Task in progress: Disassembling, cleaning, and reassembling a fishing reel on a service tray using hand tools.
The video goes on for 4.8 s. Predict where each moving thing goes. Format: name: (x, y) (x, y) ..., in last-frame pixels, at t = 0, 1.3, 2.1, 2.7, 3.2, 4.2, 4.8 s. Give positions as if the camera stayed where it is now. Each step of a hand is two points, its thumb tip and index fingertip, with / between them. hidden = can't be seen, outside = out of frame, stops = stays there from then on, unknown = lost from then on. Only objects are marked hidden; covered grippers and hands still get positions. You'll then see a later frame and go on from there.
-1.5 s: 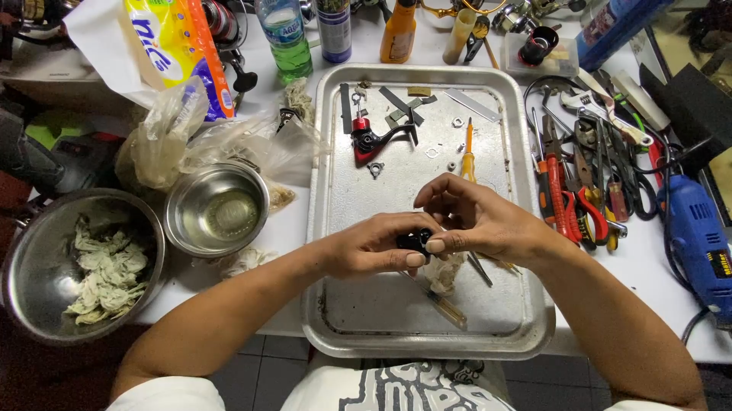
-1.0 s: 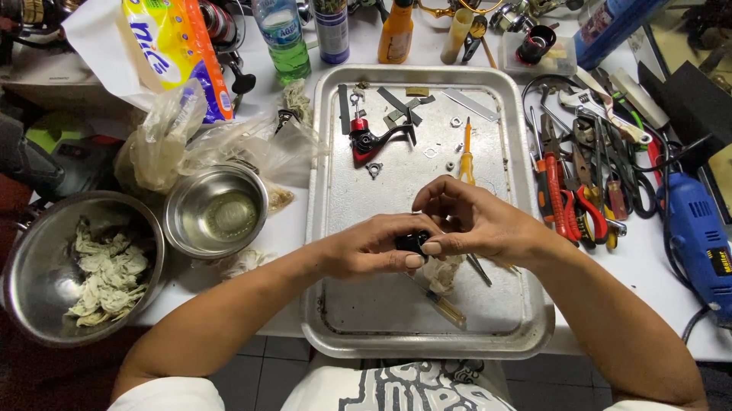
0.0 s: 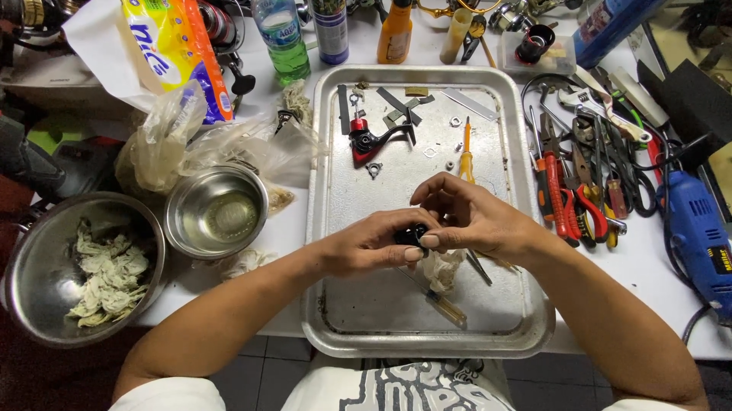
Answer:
black reel rotor: (411, 237) (407, 229) (387, 194) (389, 197) (400, 213) stops
black and orange screwdriver: hidden hidden hidden (476, 232) (519, 208) (480, 228) (474, 231)
left hand: (417, 250)/(441, 239) (418, 239)/(435, 234) (394, 206)/(415, 200) (393, 211)/(415, 206) (410, 225)/(425, 213) (407, 229)/(423, 213) (406, 225)/(418, 207)
right hand: (422, 242)/(413, 205) (418, 235)/(406, 191) (433, 256)/(422, 245) (474, 248)/(505, 234) (537, 222)/(541, 186) (481, 234)/(484, 221) (473, 247)/(481, 216)

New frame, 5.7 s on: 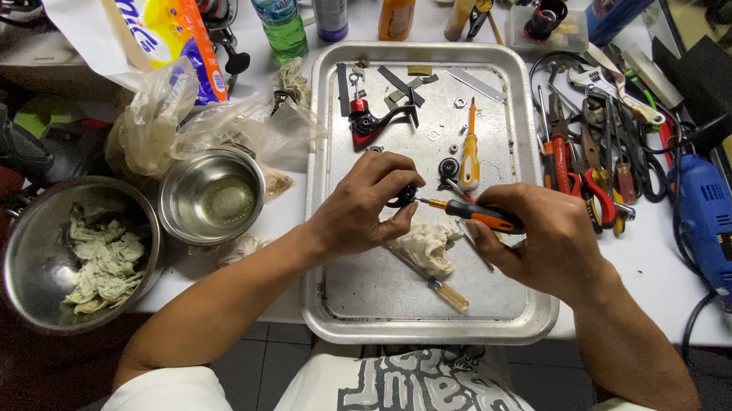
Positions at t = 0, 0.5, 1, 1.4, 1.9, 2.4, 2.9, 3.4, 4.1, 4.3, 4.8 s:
black and orange screwdriver: (475, 213) (475, 216) (471, 219) (473, 213) (471, 209) (470, 209) (471, 211) (471, 212) (470, 214) (469, 212) (498, 206)
right hand: (472, 227)/(482, 199) (469, 232)/(465, 208) (465, 231)/(464, 207) (468, 226)/(473, 192) (479, 226)/(491, 199) (484, 225)/(493, 208) (482, 214)/(490, 213) (481, 217)/(499, 219) (471, 222)/(482, 203) (472, 220)/(484, 216) (498, 213)/(506, 210)

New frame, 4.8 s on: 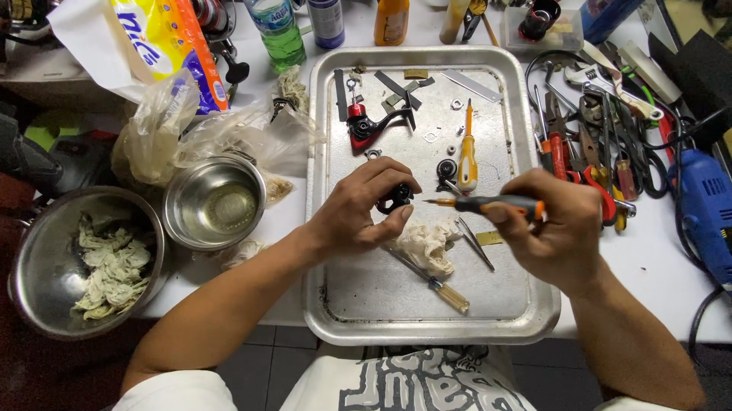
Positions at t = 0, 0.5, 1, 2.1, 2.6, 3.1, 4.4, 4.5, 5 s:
black reel rotor: (396, 199) (396, 206) (416, 217) (407, 198) (417, 196) (429, 200) (417, 184) (409, 175) (390, 150)
black and orange screwdriver: (492, 205) (497, 195) (485, 198) (462, 216) (470, 213) (485, 210) (572, 156) (571, 152) (549, 170)
left hand: (407, 209)/(417, 191) (414, 227)/(427, 206) (417, 231)/(438, 215) (392, 199)/(413, 179) (398, 194)/(423, 166) (409, 215)/(425, 174) (406, 202)/(422, 169) (399, 188)/(415, 157) (375, 165)/(398, 137)
right hand: (491, 212)/(501, 209) (479, 208)/(476, 195) (450, 203)/(465, 201) (427, 224)/(436, 219) (439, 223)/(436, 190) (446, 223)/(441, 187) (570, 95)/(549, 91) (569, 93)/(550, 92) (533, 126)/(514, 128)

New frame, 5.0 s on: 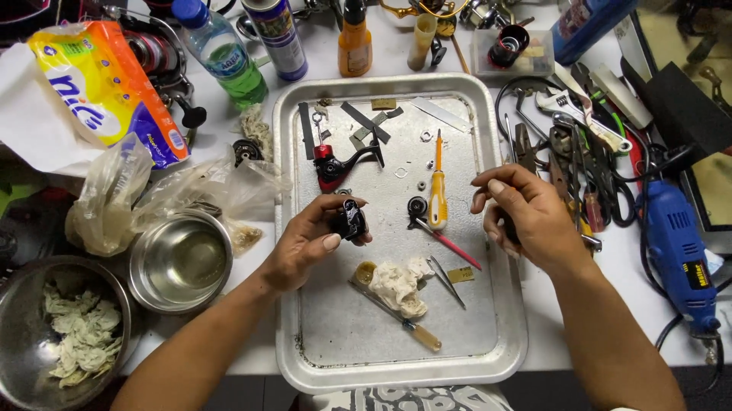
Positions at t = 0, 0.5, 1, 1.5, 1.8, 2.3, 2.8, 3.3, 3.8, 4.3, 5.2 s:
black reel rotor: (350, 219) (328, 207) (327, 197) (319, 189) (316, 196) (322, 190) (326, 198) (329, 196) (323, 190) stops
black and orange screwdriver: (511, 228) (497, 223) (497, 218) (491, 227) (499, 230) (547, 227) (548, 192) (515, 197) (510, 197) hidden hidden
left hand: (334, 241)/(359, 201) (309, 227)/(340, 189) (315, 210)/(338, 181) (310, 204)/(325, 172) (315, 208)/(325, 174) (319, 205)/(332, 174) (333, 217)/(333, 184) (327, 214)/(339, 183) (324, 201)/(332, 174) stops
right hand: (495, 183)/(478, 183) (483, 181)/(464, 180) (488, 175)/(469, 174) (482, 187)/(467, 178) (480, 190)/(475, 173) (543, 167)/(537, 163) (517, 174)/(514, 168) (485, 189)/(488, 176) (495, 196)/(492, 177) (487, 185)/(482, 177) (410, 292)/(424, 280)

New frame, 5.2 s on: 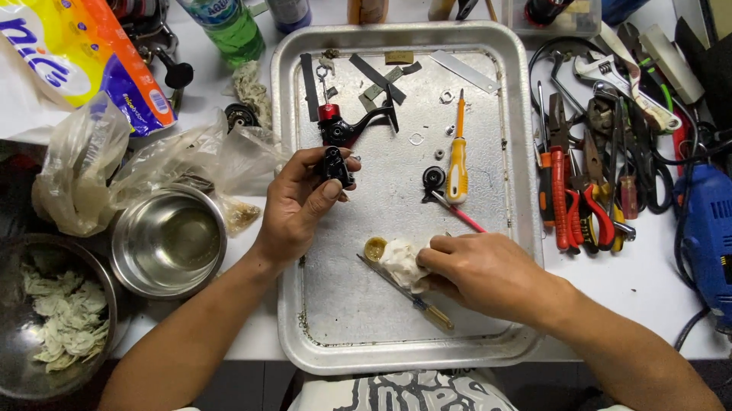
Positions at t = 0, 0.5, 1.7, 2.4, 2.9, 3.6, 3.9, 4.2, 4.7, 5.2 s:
black reel rotor: (335, 168) (310, 163) (306, 183) (316, 193) (321, 195) (324, 196) (324, 197) (325, 197) (336, 207) (382, 215)
crumpled white tissue: (404, 264) (471, 176) (334, 234) (334, 234) (334, 234) (334, 234) (334, 234) (334, 234) (334, 234) (340, 227)
pink-handled brush: (460, 213) (460, 213) (441, 202) (400, 244) (402, 244) (404, 243) (426, 240) stops
small black plastic cover: (428, 198) (428, 198) (428, 198) (428, 198) (428, 198) (428, 198) (428, 198) (428, 198) (429, 202) (456, 208)
left hand: (336, 186)/(339, 156) (315, 179)/(319, 149) (319, 196)/(315, 157) (332, 204)/(327, 166) (339, 206)/(336, 168) (340, 206)/(336, 170) (341, 205)/(338, 169) (342, 207)/(342, 171) (351, 218)/(353, 180) (393, 229)/(396, 192)
right hand: (423, 282)/(438, 270) (493, 199)/(494, 190) (453, 214)/(462, 208) (418, 256)/(422, 256) (420, 255)/(413, 243) (421, 258)/(416, 247) (447, 224)/(446, 212) (451, 213)/(446, 202) (444, 210)/(444, 202) (456, 222)/(467, 202)

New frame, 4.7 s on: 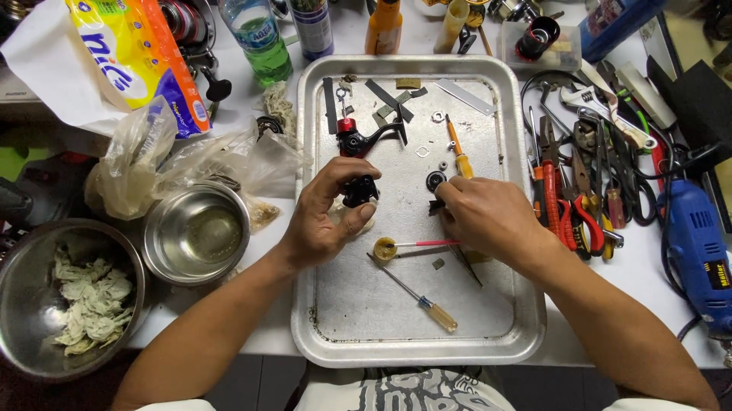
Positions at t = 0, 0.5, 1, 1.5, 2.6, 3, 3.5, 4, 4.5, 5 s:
black reel rotor: (359, 191) (396, 207) (412, 203) (412, 209) stops
crumpled white tissue: (347, 215) (354, 213) (360, 212) (365, 210) (434, 253) (431, 262) (427, 258) (425, 259) (425, 253) (405, 257)
small black plastic cover: (436, 207) (462, 210) (473, 216) (477, 213) (457, 236) (447, 246) (442, 247) (436, 248) (445, 242) (442, 262)
left hand: (371, 204)/(374, 172) (405, 223)/(408, 189) (414, 226)/(414, 192) (369, 228)/(377, 193) (431, 250)/(434, 221) (424, 248)/(424, 223) (414, 256)/(414, 228) (415, 256)/(415, 226) (408, 250)/(415, 225) (427, 267)/(431, 245)
right hand: (450, 213)/(450, 206) (461, 220)/(470, 203) (474, 225)/(476, 210) (478, 221)/(480, 208) (443, 247)/(438, 240) (444, 253)/(436, 233) (440, 259)/(440, 222) (432, 254)/(425, 239) (454, 237)/(446, 225) (450, 248)/(447, 239)

